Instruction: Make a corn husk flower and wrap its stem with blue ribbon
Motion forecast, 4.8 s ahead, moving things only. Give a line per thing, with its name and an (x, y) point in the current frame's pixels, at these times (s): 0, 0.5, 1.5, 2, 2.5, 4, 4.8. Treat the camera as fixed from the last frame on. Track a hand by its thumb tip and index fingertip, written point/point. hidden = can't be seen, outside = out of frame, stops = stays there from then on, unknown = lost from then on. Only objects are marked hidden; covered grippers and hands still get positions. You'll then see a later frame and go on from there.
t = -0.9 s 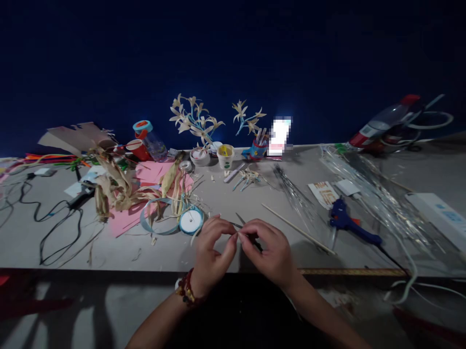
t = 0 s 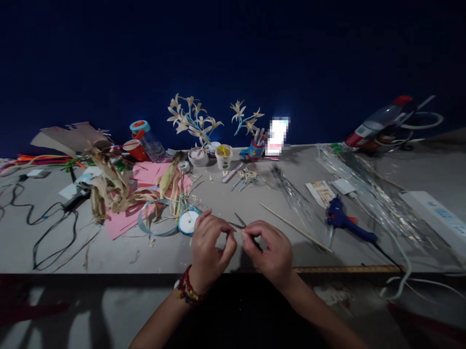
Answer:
small pale corn husk strip: (237, 230) (238, 230) (229, 230) (229, 230) (231, 230) (226, 227) (233, 226)
right hand: (247, 232)/(246, 239) (249, 233)/(248, 240) (259, 223)/(256, 225) (249, 224)/(247, 228) (244, 227)/(241, 232) (247, 232)/(244, 236) (242, 228)/(238, 231)

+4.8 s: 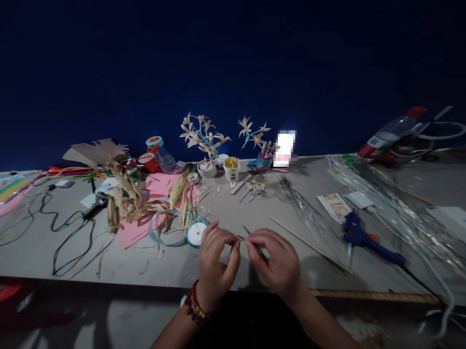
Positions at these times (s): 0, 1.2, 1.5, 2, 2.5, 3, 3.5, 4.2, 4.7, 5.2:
black-handled scissors: (251, 239) (251, 239) (251, 239) (251, 239) (251, 239) (251, 239) (256, 245) (271, 250) (254, 263) (253, 263)
small pale corn husk strip: (241, 240) (234, 241) (239, 241) (240, 250) (244, 267) (247, 264) (239, 251) (235, 243) (237, 241) (239, 244)
left hand: (234, 244)/(239, 246) (229, 246)/(235, 251) (232, 247)/(237, 251) (229, 251)/(238, 253) (239, 260)/(235, 265) (245, 266)/(241, 267) (239, 252)/(235, 255) (235, 246)/(231, 247) (237, 246)/(236, 247) (238, 249)/(237, 250)
right hand: (251, 242)/(247, 245) (269, 235)/(267, 239) (253, 243)/(249, 242) (246, 250)/(247, 256) (248, 266)/(249, 270) (246, 259)/(250, 260) (259, 248)/(262, 248) (278, 259)/(277, 260) (254, 285)/(263, 276) (256, 286)/(265, 278)

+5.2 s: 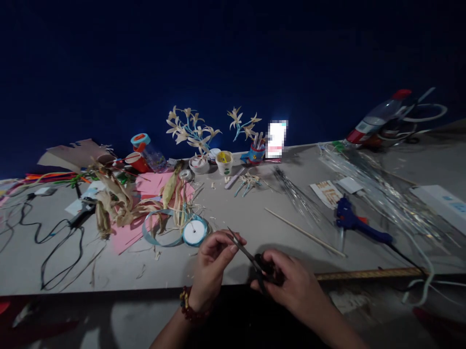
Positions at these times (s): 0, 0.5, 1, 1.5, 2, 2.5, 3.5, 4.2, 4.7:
black-handled scissors: (250, 259) (250, 256) (266, 247) (263, 228) (270, 223) (261, 241) (264, 260) (273, 257) (267, 243)
small pale corn husk strip: (235, 240) (236, 241) (240, 244) (249, 255) (243, 245) (234, 241) (240, 251) (241, 248) (247, 249)
left hand: (235, 245)/(234, 246) (235, 245)/(233, 247) (239, 247)/(238, 248) (246, 255)/(243, 258) (243, 250)/(240, 243) (239, 243)/(238, 246) (243, 250)/(239, 251) (245, 251)/(240, 253) (249, 254)/(244, 257)
right hand: (255, 280)/(263, 270) (257, 278)/(265, 272) (264, 270)/(270, 264) (248, 257)/(256, 240) (251, 248)/(262, 239) (252, 265)/(262, 250) (269, 281)/(279, 267) (268, 274)/(283, 265) (252, 262)/(260, 246)

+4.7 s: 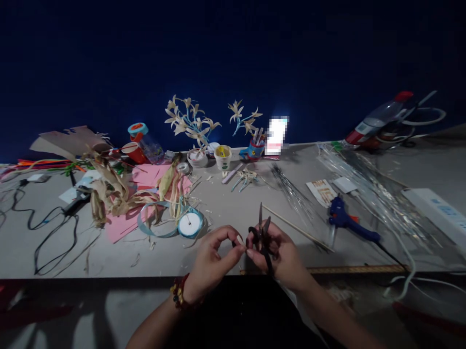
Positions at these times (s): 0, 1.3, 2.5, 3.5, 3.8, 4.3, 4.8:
black-handled scissors: (261, 236) (247, 254) (257, 224) (248, 255) (247, 254) (249, 258) (261, 231)
small pale corn husk strip: (240, 241) (236, 239) (240, 249) (226, 235) (226, 236) (227, 236) (226, 231)
left hand: (243, 246)/(237, 249) (237, 241)/(233, 248) (237, 253)/(237, 258) (232, 237)/(227, 238) (230, 238)/(226, 237) (231, 239)/(226, 238) (231, 234)/(226, 234)
right hand: (245, 254)/(253, 239) (245, 275)/(261, 270) (239, 252)/(248, 236) (248, 279)/(257, 267) (246, 278)/(257, 268) (245, 280)/(259, 269) (268, 241)/(270, 238)

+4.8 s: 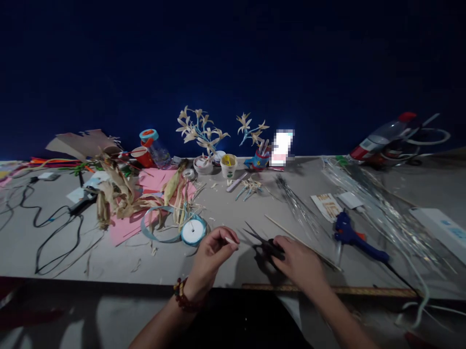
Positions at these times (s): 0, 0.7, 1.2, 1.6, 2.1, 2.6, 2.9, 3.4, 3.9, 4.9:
black-handled scissors: (265, 243) (256, 241) (227, 221) (226, 222) (244, 227) (272, 207) (277, 210) stops
small pale corn husk strip: (231, 241) (227, 241) (215, 237) (206, 235) (212, 233) (223, 234) (230, 234) (237, 240) (237, 248) (241, 252)
left hand: (236, 245)/(231, 245) (234, 244)/(227, 243) (220, 237)/(214, 239) (210, 234)/(205, 237) (217, 231)/(211, 233) (229, 234)/(223, 236) (235, 236)/(229, 236) (231, 235)/(229, 238) (234, 246)/(233, 248) (237, 247)/(234, 253)
right hand: (272, 254)/(274, 251) (266, 246)/(263, 243) (234, 230)/(231, 227) (223, 234)/(220, 218) (243, 227)/(240, 218) (264, 208)/(261, 207) (236, 239)/(238, 242) (240, 239)/(242, 245) (241, 246)/(244, 250) (241, 250)/(245, 254)

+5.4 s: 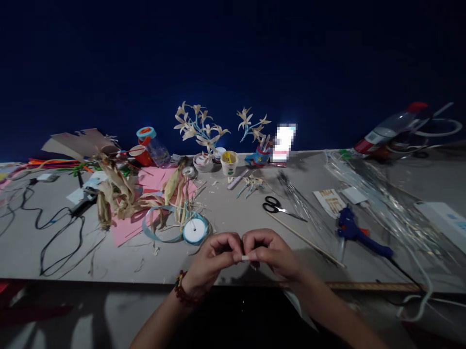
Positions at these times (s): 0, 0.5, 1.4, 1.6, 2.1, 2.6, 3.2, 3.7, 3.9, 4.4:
small pale corn husk strip: (245, 258) (243, 253) (241, 246) (242, 247) (238, 246) (241, 245) (237, 241) (235, 239) (234, 237) (224, 226)
left hand: (243, 256)/(238, 259) (237, 252)/(235, 256) (233, 250)/(236, 241) (230, 244)/(240, 245) (222, 240)/(230, 239) (228, 242)/(237, 242) (233, 244)/(238, 247) (230, 244)/(234, 249) (229, 243)/(233, 248) (220, 234)/(226, 237)
right hand: (247, 257)/(252, 260) (246, 250)/(249, 253) (245, 243)/(250, 249) (245, 245)/(249, 251) (243, 251)/(249, 255) (244, 248)/(243, 248) (245, 243)/(236, 245) (254, 238)/(245, 231) (245, 238)/(238, 239) (237, 189)/(235, 192)

